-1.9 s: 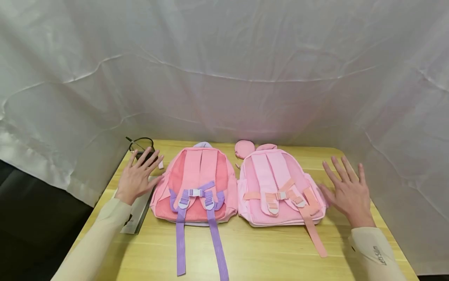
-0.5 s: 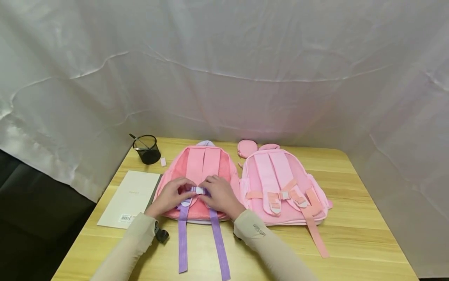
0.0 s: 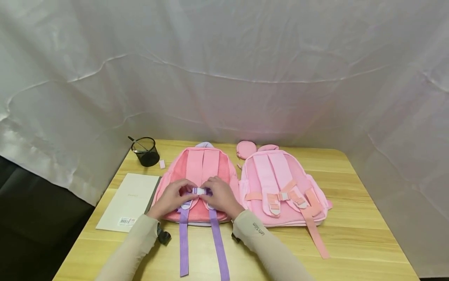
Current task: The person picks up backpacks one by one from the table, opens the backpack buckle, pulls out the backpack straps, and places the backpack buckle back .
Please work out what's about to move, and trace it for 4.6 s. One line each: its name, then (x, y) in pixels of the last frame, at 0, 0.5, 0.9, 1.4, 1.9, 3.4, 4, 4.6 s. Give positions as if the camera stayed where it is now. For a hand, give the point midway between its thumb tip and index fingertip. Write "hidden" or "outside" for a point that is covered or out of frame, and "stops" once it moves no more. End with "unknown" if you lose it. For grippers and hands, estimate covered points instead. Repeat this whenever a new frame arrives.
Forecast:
right hand: (202, 193) (203, 194) (203, 195) (205, 195) (206, 192) (212, 193) (208, 186) (196, 189)

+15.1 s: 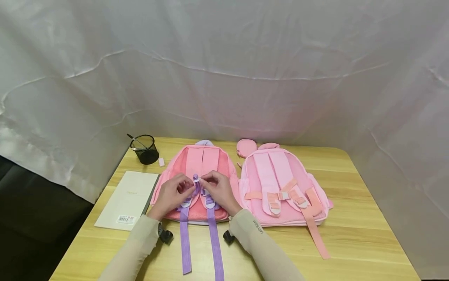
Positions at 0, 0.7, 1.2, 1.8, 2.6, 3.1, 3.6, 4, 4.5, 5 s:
left hand: (195, 188) (196, 188) (197, 190) (197, 190) (201, 176) stops

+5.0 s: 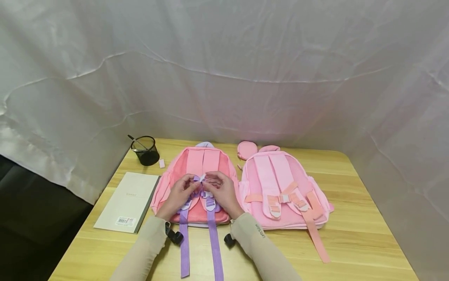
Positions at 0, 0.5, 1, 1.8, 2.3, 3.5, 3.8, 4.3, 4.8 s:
purple chest strap with buckle: (200, 180) (200, 180) (201, 181) (202, 181) (205, 181) (208, 181) (208, 181) (208, 181) (212, 179)
left hand: (201, 181) (202, 182) (204, 185) (205, 190) (205, 192) (209, 189) stops
right hand: (205, 178) (206, 178) (206, 179) (208, 178) (210, 177) (212, 175) (212, 175) (213, 174) (217, 171)

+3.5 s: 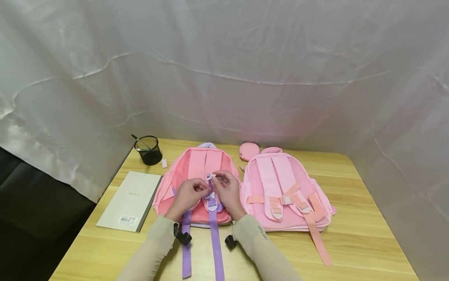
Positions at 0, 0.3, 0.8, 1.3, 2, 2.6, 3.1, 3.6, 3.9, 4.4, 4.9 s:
left hand: (211, 190) (211, 191) (211, 191) (211, 189) (198, 190) (198, 191) (198, 191) (198, 192) (198, 191) (202, 185) (259, 194)
right hand: (214, 175) (214, 175) (215, 175) (219, 172) (228, 169) (232, 173) (234, 175) (234, 176) (234, 178) (240, 174) (285, 184)

